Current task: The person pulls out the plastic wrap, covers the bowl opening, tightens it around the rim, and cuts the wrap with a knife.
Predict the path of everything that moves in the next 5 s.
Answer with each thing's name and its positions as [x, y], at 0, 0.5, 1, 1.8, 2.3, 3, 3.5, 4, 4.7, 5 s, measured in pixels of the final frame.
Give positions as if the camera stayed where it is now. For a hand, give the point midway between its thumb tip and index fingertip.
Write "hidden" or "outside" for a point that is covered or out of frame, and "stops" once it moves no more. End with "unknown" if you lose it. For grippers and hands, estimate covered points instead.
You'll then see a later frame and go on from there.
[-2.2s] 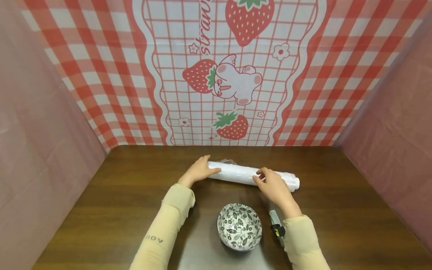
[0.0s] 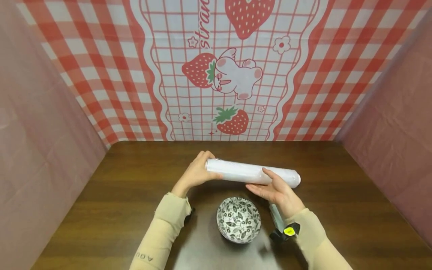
roll of clear plastic wrap: [252, 173] [249, 171] [248, 166] [240, 172] [230, 177] [225, 186] [223, 184] [225, 182] stops
left hand: [223, 169] [221, 175] [221, 177] [221, 180] [222, 175] [226, 181] [224, 176] [225, 177] [222, 176] [221, 177]
right hand: [263, 175] [260, 170] [258, 161] [253, 161] [245, 164] [237, 173] [238, 171] [240, 180] stops

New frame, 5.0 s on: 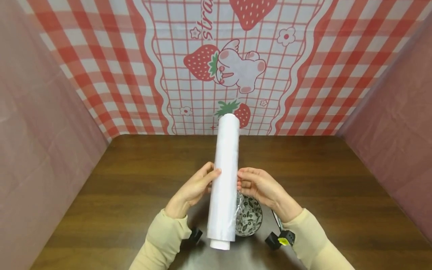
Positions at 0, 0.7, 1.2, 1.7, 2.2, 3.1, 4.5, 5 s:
left hand: [223, 171] [226, 172] [224, 172] [226, 174] [228, 174] [231, 177] stops
right hand: [242, 174] [246, 173] [247, 171] [242, 168] [246, 164] [248, 162] [252, 158] [255, 155]

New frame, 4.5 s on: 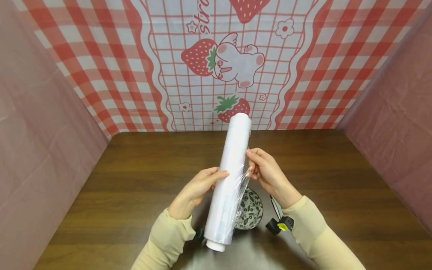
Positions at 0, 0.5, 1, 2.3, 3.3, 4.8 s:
right hand: [252, 153] [255, 150] [255, 149] [256, 145] [264, 140] [268, 131]

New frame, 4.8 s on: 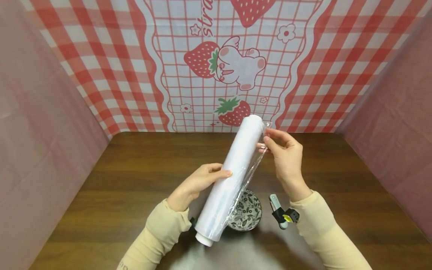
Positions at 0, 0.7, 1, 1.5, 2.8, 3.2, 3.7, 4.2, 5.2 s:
roll of clear plastic wrap: [232, 175] [224, 169] [223, 166] [225, 165] [227, 174] [226, 172] stops
left hand: [234, 173] [227, 167] [225, 164] [227, 164] [233, 172] [232, 168] [221, 176] [241, 175] [233, 171]
right hand: [268, 133] [263, 145] [263, 150] [263, 159] [262, 170] [263, 168] [264, 163] [263, 162] [264, 158]

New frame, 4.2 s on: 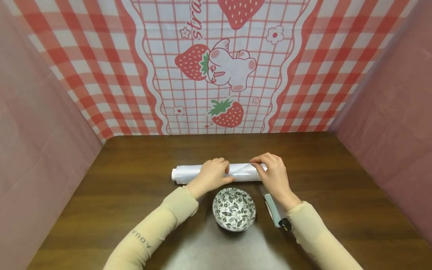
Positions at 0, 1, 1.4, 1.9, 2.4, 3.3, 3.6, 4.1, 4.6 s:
left hand: [235, 176] [227, 172] [221, 171] [219, 173] [214, 167] [212, 164] [212, 162] [208, 165] [206, 166]
right hand: [255, 162] [257, 158] [257, 157] [257, 157] [258, 157] [259, 157] stops

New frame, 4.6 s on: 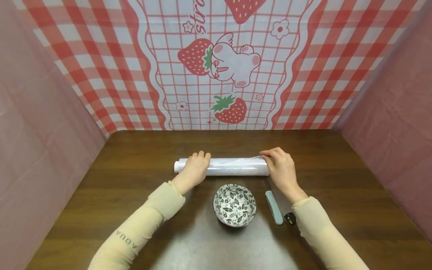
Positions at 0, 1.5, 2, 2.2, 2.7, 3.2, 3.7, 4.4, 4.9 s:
roll of clear plastic wrap: [223, 167] [223, 166] [224, 171] [224, 171] [224, 175] [224, 178] stops
left hand: [208, 163] [193, 156] [195, 150] [194, 149] [195, 144] [196, 143] [195, 141] [190, 158] [187, 177]
right hand: [264, 154] [265, 154] [268, 153] [269, 152] [271, 149] [274, 148] [276, 146] [280, 159] [281, 180]

